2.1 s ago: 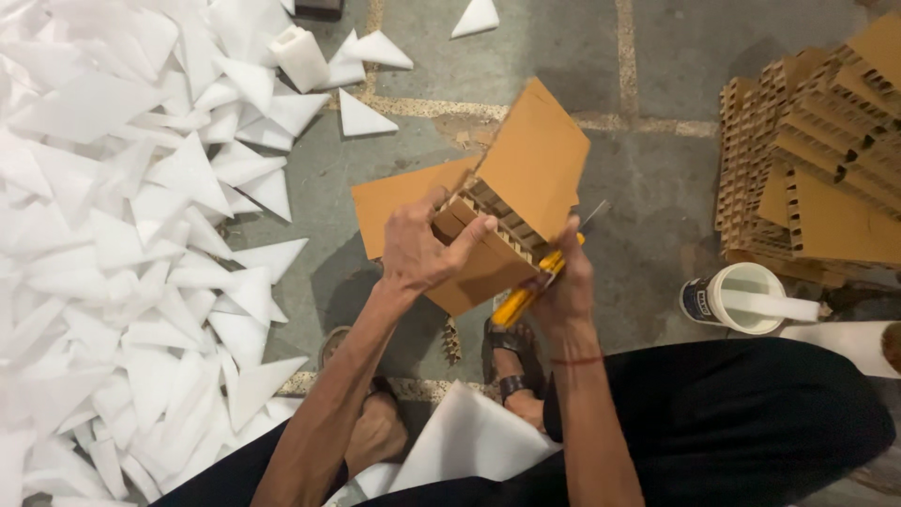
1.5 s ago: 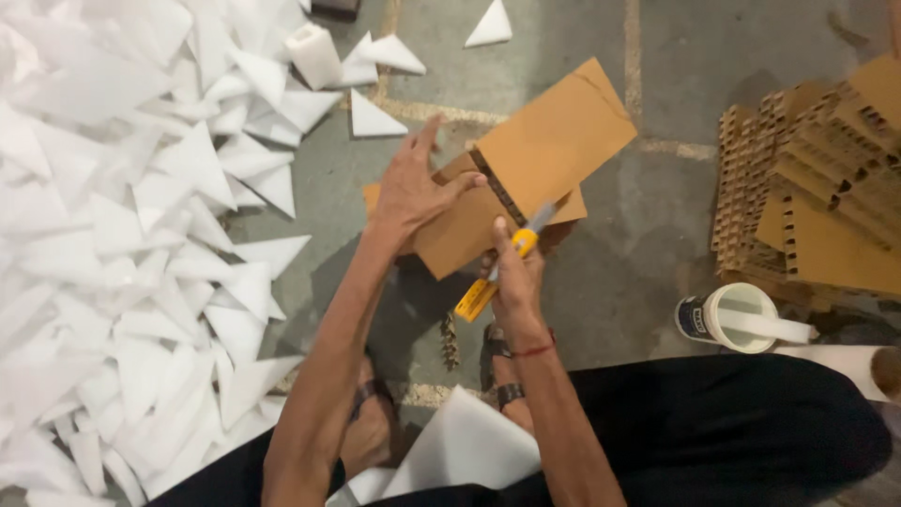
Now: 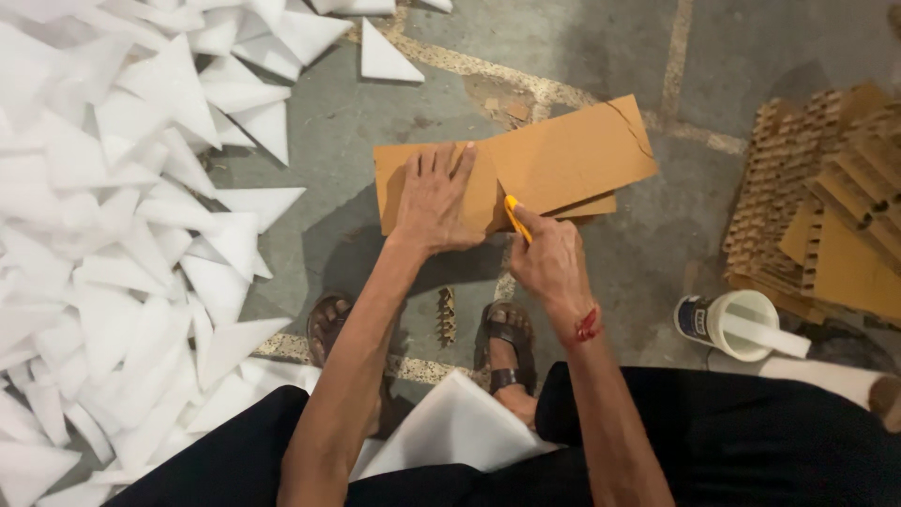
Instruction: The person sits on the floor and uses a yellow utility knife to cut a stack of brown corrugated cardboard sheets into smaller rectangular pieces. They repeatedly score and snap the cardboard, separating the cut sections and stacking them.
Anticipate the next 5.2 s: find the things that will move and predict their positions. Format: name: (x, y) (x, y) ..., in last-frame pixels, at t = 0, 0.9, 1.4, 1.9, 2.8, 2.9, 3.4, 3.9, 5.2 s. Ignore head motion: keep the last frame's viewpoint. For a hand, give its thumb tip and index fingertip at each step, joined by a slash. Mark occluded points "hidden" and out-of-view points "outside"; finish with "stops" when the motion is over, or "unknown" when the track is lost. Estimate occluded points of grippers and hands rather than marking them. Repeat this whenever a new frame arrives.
scored honeycomb cardboard panel: (528, 169) (535, 190) (534, 194) (539, 200) (548, 213) (551, 213) (562, 216) (524, 197) (433, 205)
yellow utility knife: (518, 218) (556, 271) (567, 266) (550, 247) (593, 267) (600, 270) (644, 251) (777, 255) (633, 246)
narrow honeycomb cardboard offcut: hidden hidden hidden hidden hidden hidden (615, 250) (727, 256) (599, 350)
left hand: (478, 238)/(468, 147) (504, 249)/(499, 137) (502, 205)/(460, 203) (510, 217)/(486, 214) (541, 270)/(551, 242) (546, 272)/(557, 242) (564, 262)/(571, 225) (502, 207)/(502, 155) (393, 199)/(384, 180)
right hand: (516, 233)/(516, 205) (546, 242)/(542, 246) (559, 234)/(556, 232) (516, 244)/(541, 226) (559, 236)/(581, 219) (567, 233)/(588, 215) (632, 206)/(629, 212) (766, 216)/(752, 225) (603, 242)/(610, 234)

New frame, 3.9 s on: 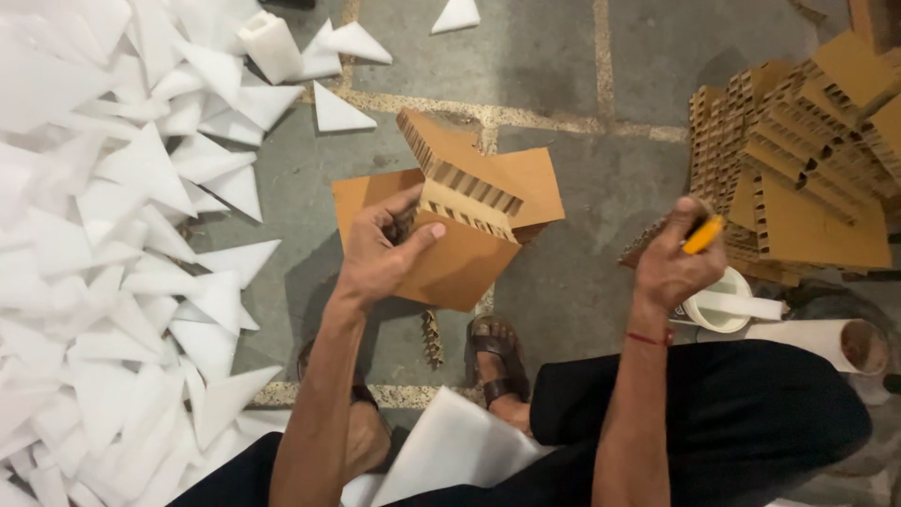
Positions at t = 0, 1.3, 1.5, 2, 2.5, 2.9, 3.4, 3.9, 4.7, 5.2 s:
scored honeycomb cardboard panel: (459, 218) (387, 238) (380, 217) (395, 173) (309, 171) (453, 207) (468, 208) (461, 197) stops
yellow utility knife: (703, 235) (584, 246) (513, 244) (470, 266) (469, 254) (546, 142) (570, 223) (444, 210) stops
narrow honeycomb cardboard offcut: (643, 244) (571, 350) stops
left hand: (440, 231)/(433, 184) (346, 239)/(339, 222) (344, 206)/(328, 183) (424, 225)/(351, 147) (371, 201)/(287, 207) (507, 286)/(427, 263) (472, 259)/(429, 169) (409, 248)/(417, 182) (411, 253)/(417, 182) (414, 258)/(417, 181)
right hand: (684, 201)/(678, 211) (555, 247)/(562, 239) (492, 250)/(504, 228) (442, 251)/(450, 233) (434, 299)/(428, 232) (549, 191)/(534, 160) (542, 213)/(552, 196) (439, 222)/(446, 193) stops

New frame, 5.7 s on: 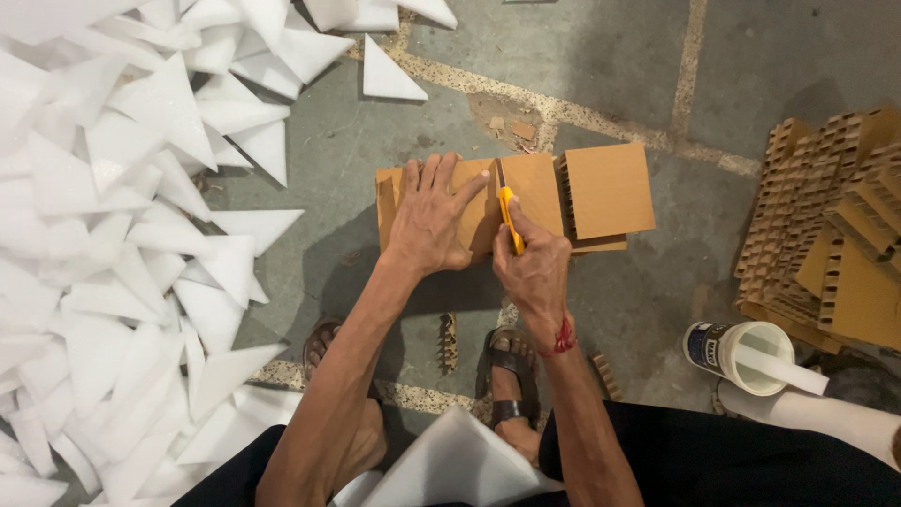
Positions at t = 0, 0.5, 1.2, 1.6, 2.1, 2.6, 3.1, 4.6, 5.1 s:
yellow utility knife: (508, 214) (510, 214) (508, 196) (506, 194) (507, 210) (507, 228) (508, 240) (504, 287) (503, 283)
left hand: (463, 255)/(483, 173) (463, 255)/(483, 174) (453, 235)/(483, 176) (449, 230)/(470, 167) (451, 232)/(469, 164) (455, 250)/(469, 165) (467, 259)/(469, 165) (476, 258)/(468, 164) (475, 258)/(471, 164)
right hand: (503, 225)/(511, 194) (504, 225)/(512, 195) (505, 210)/(510, 178) (502, 205)/(508, 176) (502, 222)/(507, 193) (504, 241)/(507, 209) (503, 253)/(507, 221) (498, 300)/(503, 268) (499, 303)/(502, 266)

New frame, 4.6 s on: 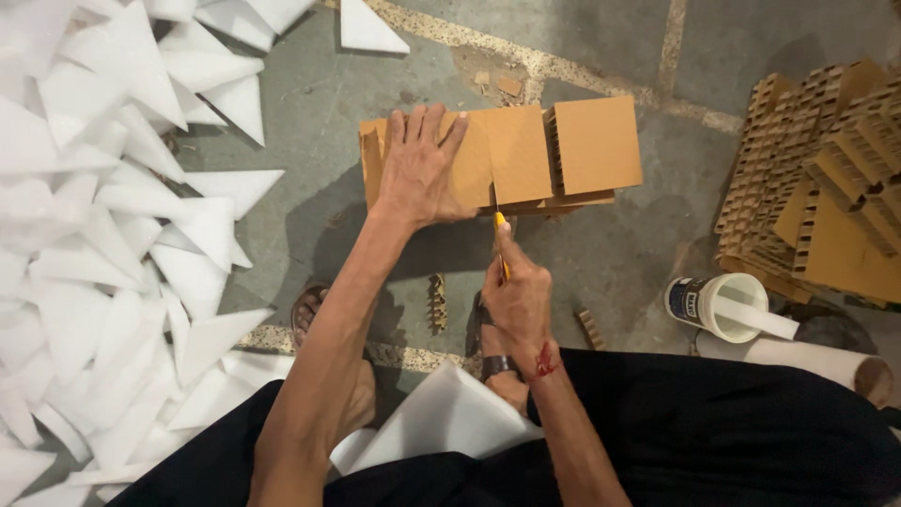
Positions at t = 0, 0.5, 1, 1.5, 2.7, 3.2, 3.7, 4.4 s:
scored honeycomb cardboard panel: (511, 158) (513, 156) (508, 149) (515, 156) (513, 144) (509, 150) (515, 175) (525, 191)
yellow utility knife: (501, 239) (500, 237) (504, 247) (507, 154) (500, 174) (500, 279) (565, 237) (596, 193)
left hand: (471, 214)/(460, 115) (470, 214)/(463, 115) (468, 214)/(473, 122) (445, 193)/(471, 136) (455, 179)/(469, 129) (467, 208)/(468, 131) (502, 258)/(477, 127) (518, 194)/(496, 175)
right hand: (496, 253)/(500, 220) (497, 256)/(498, 219) (495, 270)/(502, 234) (503, 169)/(513, 135) (498, 182)/(495, 170) (498, 302)/(521, 262) (556, 194)/(555, 204) (595, 157)/(574, 157)

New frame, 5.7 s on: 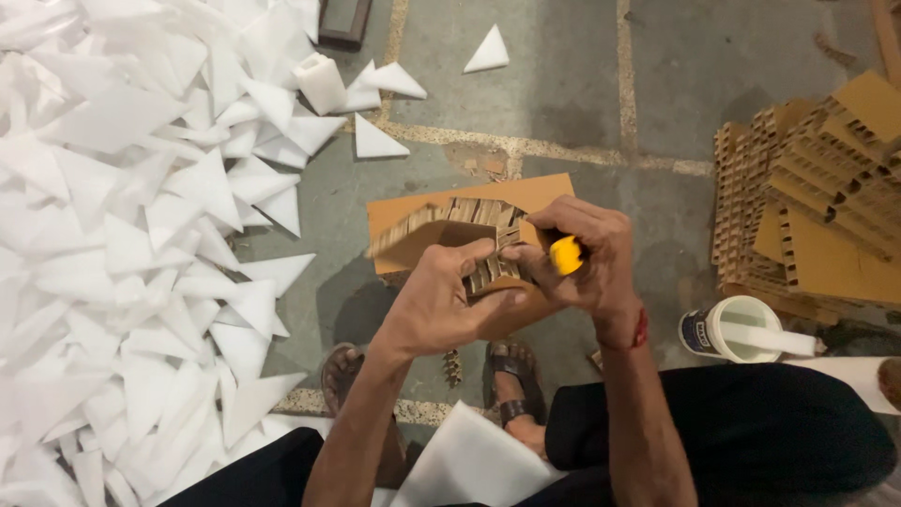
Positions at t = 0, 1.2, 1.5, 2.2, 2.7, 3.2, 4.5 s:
scored honeycomb cardboard panel: (472, 246) (457, 246) (499, 202) (535, 191) (544, 164) (503, 206) (467, 208)
yellow utility knife: (566, 255) hidden hidden hidden hidden (674, 163) (575, 179)
left hand: (525, 299)/(510, 268) (505, 309)/(480, 267) (559, 335)/(573, 295) (495, 248)/(485, 234) (444, 230)/(452, 201) (398, 218)/(397, 183) (386, 205)/(370, 199)
right hand: (510, 251)/(536, 232) (750, 161)/(765, 171) (686, 138)/(703, 142) (655, 162)/(680, 157) (652, 169)/(679, 158) (615, 197)/(639, 177) (534, 199)/(544, 163)

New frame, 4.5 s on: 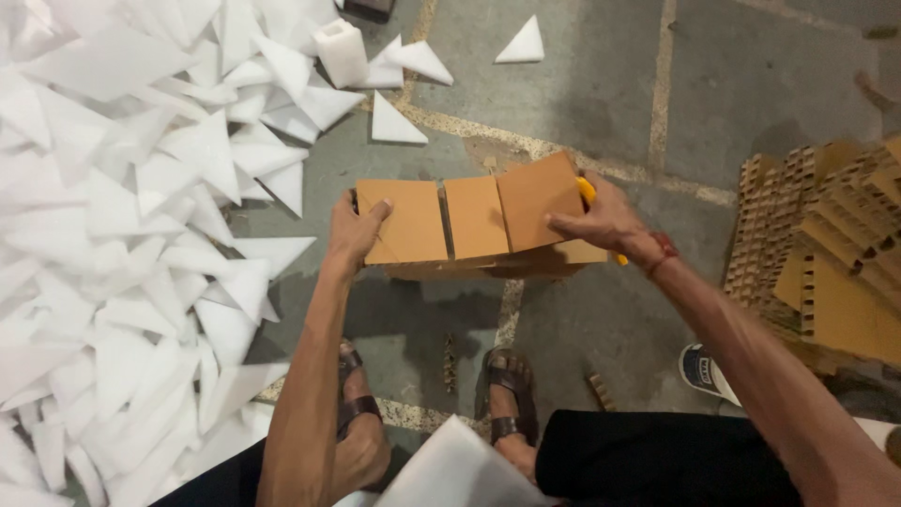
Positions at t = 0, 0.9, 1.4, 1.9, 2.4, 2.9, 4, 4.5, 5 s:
scored honeycomb cardboard panel: (474, 218) (453, 202) (466, 212) (486, 220) (474, 232) (482, 236) (474, 236) stops
yellow utility knife: (594, 204) (519, 186) (522, 194) (579, 198) (561, 208) (528, 244) (526, 241) (521, 213) (553, 275)
left hand: (387, 203)/(370, 192) (394, 184)/(375, 165) (403, 191)/(376, 170) (461, 235)/(435, 174) (506, 279)/(488, 189) (489, 265)/(492, 189) (495, 263)/(483, 194) (504, 282)/(483, 195) (498, 286)/(478, 195)
right hand: (548, 220)/(563, 181) (506, 215)/(548, 144) (513, 214)/(542, 157) (544, 224)/(571, 185) (551, 224)/(555, 207) (514, 224)/(510, 219) (505, 242)/(515, 231) (497, 215)/(506, 206) (542, 274)/(537, 265)

